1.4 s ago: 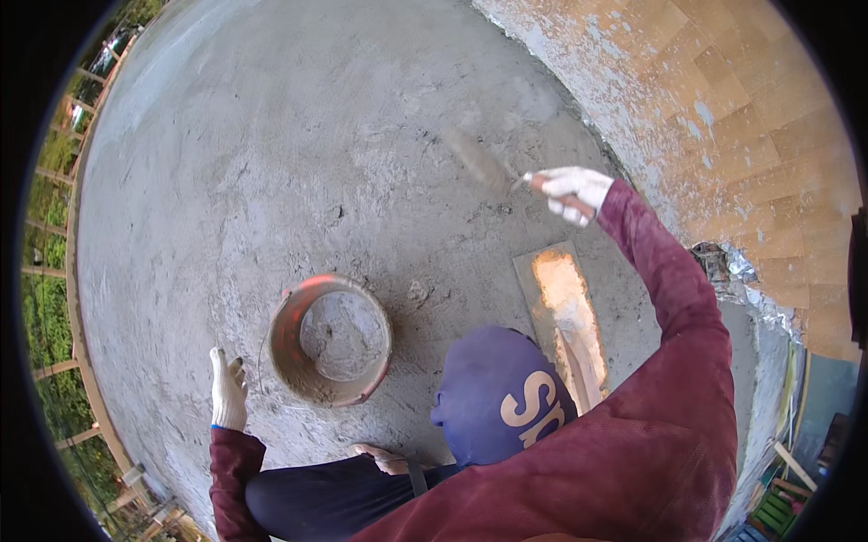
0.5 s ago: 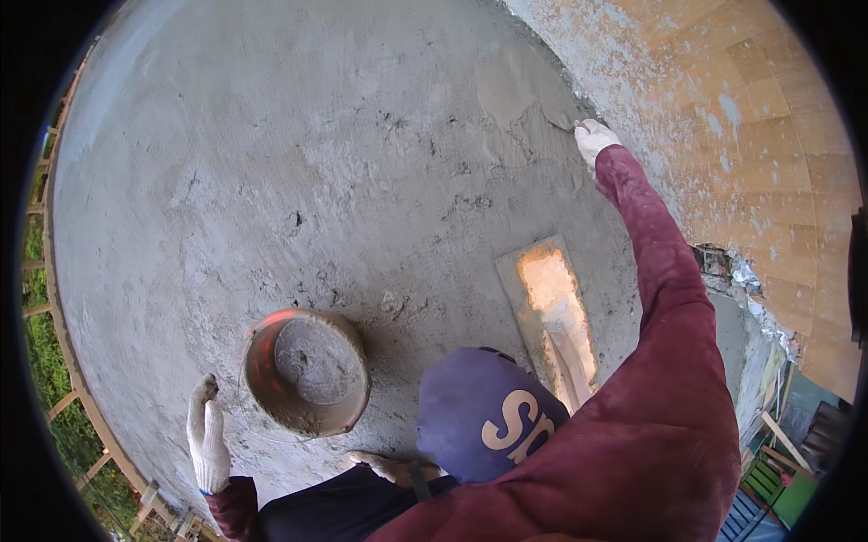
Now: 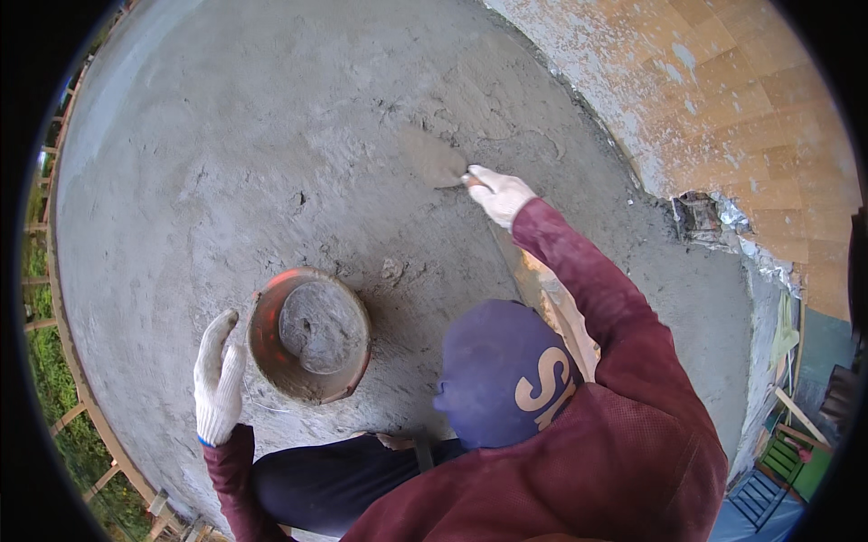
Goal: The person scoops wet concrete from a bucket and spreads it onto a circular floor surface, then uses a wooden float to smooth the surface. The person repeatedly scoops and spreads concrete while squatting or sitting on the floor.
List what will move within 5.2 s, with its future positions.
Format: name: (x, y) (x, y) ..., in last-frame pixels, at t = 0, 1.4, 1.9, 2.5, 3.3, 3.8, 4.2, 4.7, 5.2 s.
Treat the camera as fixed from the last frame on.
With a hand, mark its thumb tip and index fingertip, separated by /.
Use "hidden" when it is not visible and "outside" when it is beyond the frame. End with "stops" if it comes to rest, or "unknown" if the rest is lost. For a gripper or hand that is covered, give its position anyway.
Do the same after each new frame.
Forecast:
pointed steel trowel with wooden handle: (448, 167) (428, 172) (354, 267) (374, 315) (332, 168) (426, 108) (340, 170) (345, 263) (334, 232)
orange cement bucket with wire handle: (309, 336) (312, 335) (314, 337) (311, 341) (263, 384) (263, 384) (263, 384) (263, 384) (292, 363)
left hand: (235, 346)/(228, 318) (245, 361)/(270, 360) (262, 337)/(279, 338) (257, 334)/(277, 340) (186, 428)/(197, 414) (300, 467)/(275, 435) (316, 462)/(293, 431) (317, 453)/(295, 419) (244, 429)/(266, 413)
right hand: (469, 182)/(475, 171) (482, 189)/(468, 161) (408, 257)/(376, 251) (437, 312)/(402, 288) (374, 189)/(366, 167) (442, 127)/(445, 116) (374, 176)/(365, 159) (373, 276)/(370, 255) (406, 226)/(359, 212)

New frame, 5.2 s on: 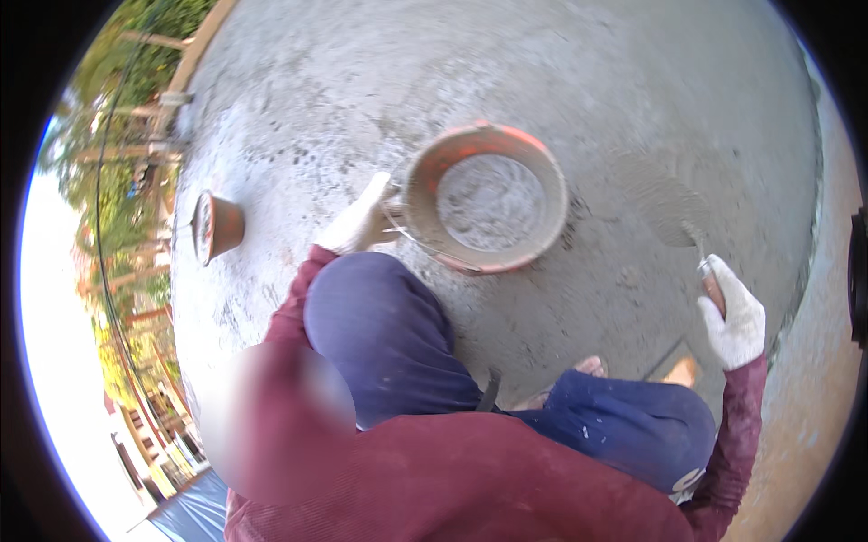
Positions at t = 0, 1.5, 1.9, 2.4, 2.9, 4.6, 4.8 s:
pointed steel trowel with wooden handle: (681, 228) (622, 184) (600, 204) (543, 180) (704, 185) (451, 217) (451, 217)
orange cement bucket with wire handle: (484, 198) (407, 203) stops
left hand: (381, 172)/(403, 188) (302, 197)/(314, 202) (387, 424)/(404, 336) (459, 411)/(474, 356) (450, 412)/(473, 353) (394, 424)/(434, 385) (391, 434)/(426, 394)
right hand: (708, 296)/(713, 255) (649, 257)/(648, 216) (615, 255)/(616, 230) (559, 215)/(565, 197) (702, 211)/(708, 203) (573, 221)/(574, 191) (705, 338)/(727, 327)

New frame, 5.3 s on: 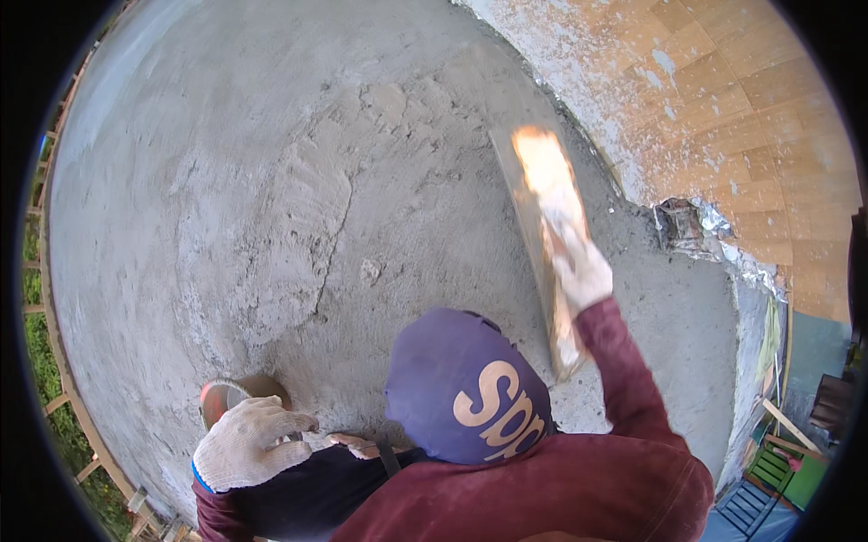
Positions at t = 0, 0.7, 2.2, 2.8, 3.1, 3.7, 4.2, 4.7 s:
long wooden float: (549, 244) (495, 70) (491, 72) (460, 132) (445, 102) (436, 77) (356, 141) (300, 156)
left hand: (311, 453)/(308, 426) (271, 384)/(271, 372) (492, 345)/(494, 271) (460, 347)/(452, 281) (453, 385)/(455, 326) (442, 402)/(439, 343) (452, 383)/(443, 322) (427, 367)/(412, 317)
right hand: (558, 263)/(563, 225) (507, 86)/(504, 63) (505, 92)/(502, 68) (494, 171)/(487, 132) (474, 119)/(473, 91) (457, 75)/(461, 51) (405, 145)/(388, 112) (340, 143)/(318, 119)

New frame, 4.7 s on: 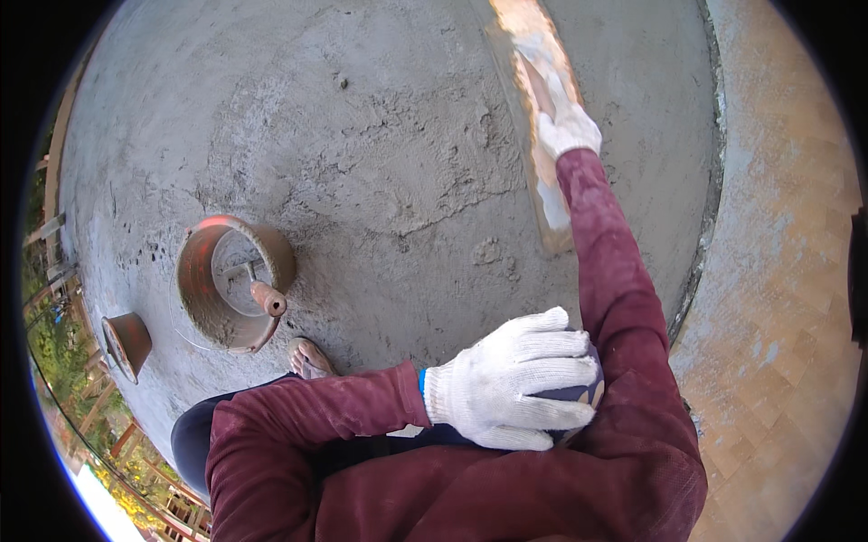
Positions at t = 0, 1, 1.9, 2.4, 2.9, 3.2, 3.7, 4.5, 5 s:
orange cement bucket with wire handle: (235, 283) (235, 283) (235, 283) (235, 283) (235, 283) (235, 283) (235, 283) (235, 283) (213, 319)
long wooden float: (545, 111) (552, 219) (630, 324) (671, 186) (581, 230) (573, 158) (551, 198) (423, 164) (432, 228)
left hand: (543, 439)/(582, 414) (513, 474)/(560, 455) (524, 463)/(573, 469) (547, 446)/(584, 426) (540, 369)/(564, 327) (551, 441)/(595, 413) (151, 286)/(120, 247) (159, 307)/(176, 307) (117, 348)/(141, 346)
right hand: (547, 111)/(552, 73) (554, 231)/(546, 190) (625, 339)/(646, 324) (677, 177)/(693, 164) (578, 259)/(588, 220) (567, 137)/(574, 102) (556, 211)/(557, 172) (435, 162)/(410, 130) (465, 255)/(436, 231)

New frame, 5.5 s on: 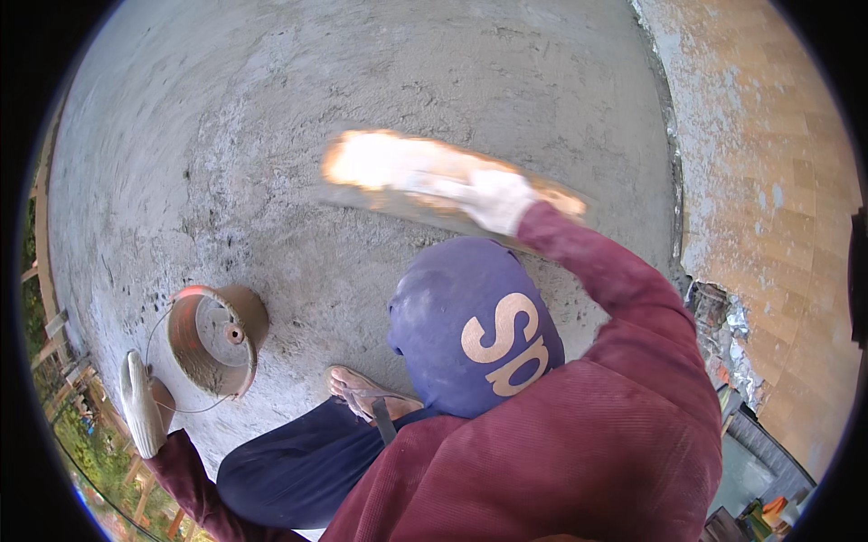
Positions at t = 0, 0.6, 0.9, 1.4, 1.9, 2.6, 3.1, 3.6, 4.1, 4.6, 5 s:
long wooden float: (450, 186) (449, 83) (556, 89) (616, 207) (580, 123) (496, 97) (486, 205) (338, 218) (282, 178) (241, 203) (376, 217)
left hand: (127, 358)/(135, 352) (244, 219)/(244, 184) (259, 190)/(262, 169) (229, 221)/(232, 208) (218, 220)/(227, 207) (286, 249)/(288, 212) (280, 434)/(257, 397) (270, 441)/(251, 407) (273, 468)/(254, 431) (273, 468)/(256, 436) (160, 410)/(142, 406)
right hand: (465, 199)/(429, 185) (411, 81)/(408, 62) (548, 64)/(554, 51) (618, 208)/(631, 183) (579, 106)/(581, 84) (489, 85)/(483, 57) (529, 226)/(496, 213) (385, 212)/(344, 206) (329, 163)/(290, 149) (264, 183)/(229, 175) (433, 209)/(389, 206)

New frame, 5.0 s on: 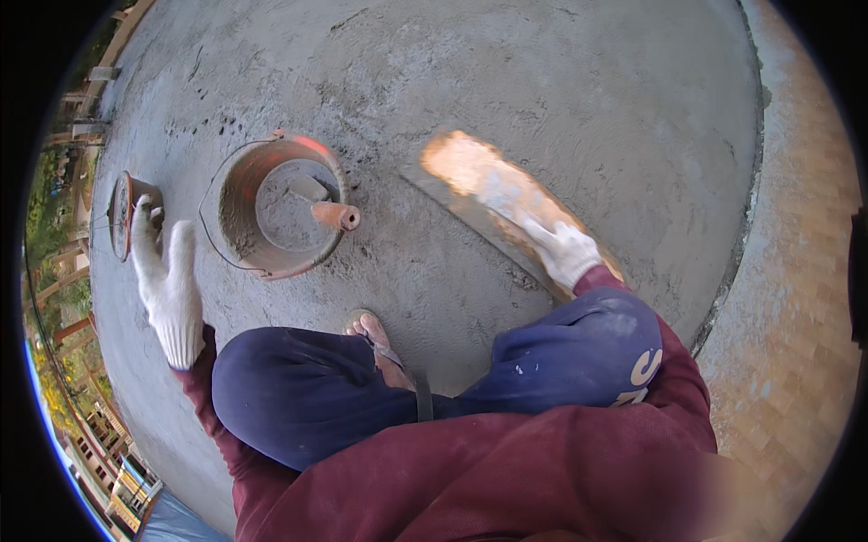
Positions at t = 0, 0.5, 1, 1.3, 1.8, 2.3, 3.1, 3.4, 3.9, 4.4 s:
pointed steel trowel with wooden handle: (325, 206) (325, 206) (312, 193) (308, 217) (321, 196) (310, 254) (349, 145) (409, 91) (422, 110) (344, 147)
orange cement bucket with wire handle: (281, 206) (281, 206) (300, 198) (281, 229) (284, 228) (286, 241) (275, 260) stops
long wooden float: (513, 220) (552, 305) stops
left hand: (184, 221)/(157, 199) (204, 228)/(208, 226) (232, 219)/(244, 220) (216, 257)/(221, 255) (219, 241)/(230, 244) (218, 281)/(226, 277) (180, 317)/(182, 305) (201, 322)/(211, 315) (209, 320)/(235, 308) (217, 309)/(237, 301)
right hand: (548, 245)/(522, 218) (538, 221)/(522, 184) (336, 190)/(348, 155) (347, 225)/(349, 213) (363, 207)/(349, 187) (364, 270)/(351, 237) (394, 172)/(389, 142) (446, 110)/(439, 93) (476, 130)/(452, 117) (390, 166)/(376, 144)

